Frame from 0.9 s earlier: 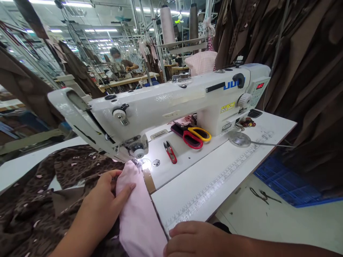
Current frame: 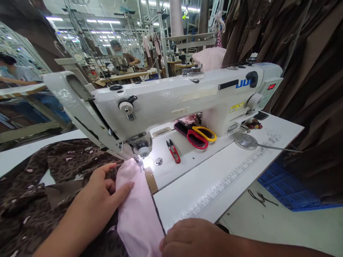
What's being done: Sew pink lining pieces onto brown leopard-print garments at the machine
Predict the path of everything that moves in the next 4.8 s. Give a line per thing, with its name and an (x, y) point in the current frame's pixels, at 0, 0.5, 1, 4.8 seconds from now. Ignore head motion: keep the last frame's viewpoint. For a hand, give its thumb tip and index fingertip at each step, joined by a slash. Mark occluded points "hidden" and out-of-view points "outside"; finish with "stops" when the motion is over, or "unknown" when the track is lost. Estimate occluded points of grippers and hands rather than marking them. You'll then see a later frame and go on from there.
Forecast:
brown leopard-print garment: (54, 189) (47, 203) (38, 210) (61, 174)
pink lining piece: (137, 207) (138, 213) (141, 218) (133, 193)
left hand: (132, 181)/(117, 167) (126, 200)/(113, 185) (124, 206)/(135, 195) unknown
right hand: outside outside outside (150, 196)/(151, 199)

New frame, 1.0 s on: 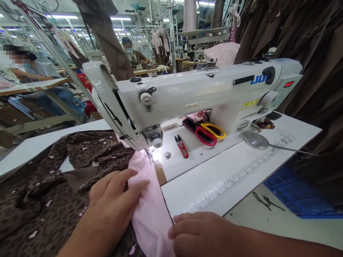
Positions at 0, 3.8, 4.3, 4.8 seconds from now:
brown leopard-print garment: (64, 186) (80, 158) (51, 152) (34, 177)
pink lining piece: (150, 203) (143, 181) (106, 177) (122, 170)
right hand: outside (158, 185)/(159, 188) (154, 181)/(156, 184) (150, 180)/(154, 183)

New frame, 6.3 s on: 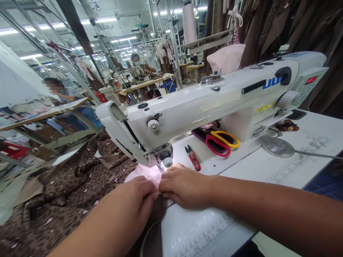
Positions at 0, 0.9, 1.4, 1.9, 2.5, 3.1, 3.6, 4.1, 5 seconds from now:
brown leopard-print garment: (75, 189) (80, 184) (66, 204) (69, 203) (81, 197) (85, 195) (89, 196) (89, 192) (111, 179)
pink lining piece: (146, 176) (135, 187) (140, 197) (156, 184) (160, 189) (160, 192) (159, 198) (160, 188) (165, 193)
left hand: (155, 192)/(157, 203) (140, 216)/(155, 210) unknown
right hand: (162, 196)/(164, 197) (163, 198)/(163, 203) (175, 213)/(164, 209) (174, 214)/(168, 211) (182, 218)/(172, 213) (177, 226)/(171, 217) (174, 220)/(173, 217) (174, 221)/(176, 219) (173, 204)/(173, 203)

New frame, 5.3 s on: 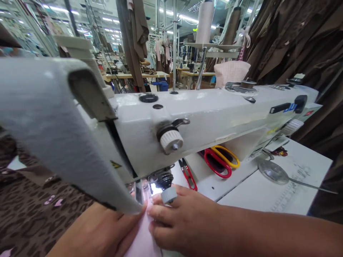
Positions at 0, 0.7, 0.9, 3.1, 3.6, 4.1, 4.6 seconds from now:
brown leopard-print garment: (40, 200) (31, 193) (35, 189) hidden hidden hidden hidden
pink lining piece: (143, 236) (139, 236) (137, 238) (98, 249) (98, 249) (102, 224) (106, 205)
left hand: (132, 221)/(140, 212) (134, 204)/(136, 207) (135, 203)/(135, 206) unknown
right hand: (162, 240)/(154, 230) (169, 220)/(150, 217) (168, 220)/(154, 220) unknown

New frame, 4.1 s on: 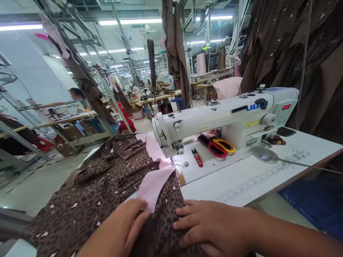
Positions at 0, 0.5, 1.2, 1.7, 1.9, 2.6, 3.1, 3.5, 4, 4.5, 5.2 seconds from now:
brown leopard-print garment: (113, 193) (115, 178) (122, 178) (135, 164) (135, 163) (133, 167) (140, 167) stops
pink lining piece: (154, 175) (154, 169) (176, 175) (167, 166) (165, 165) (166, 166) (168, 170) (167, 167) (168, 168) (170, 167) (171, 169)
right hand: (198, 254)/(181, 252) (192, 252)/(176, 243) outside/(189, 246) (197, 223)/(184, 221) (187, 193)/(180, 194) (175, 195)/(175, 181) (175, 198)/(176, 181) (174, 198)/(175, 180) (174, 199)/(174, 180) (174, 201)/(176, 182) (175, 202)/(177, 185)

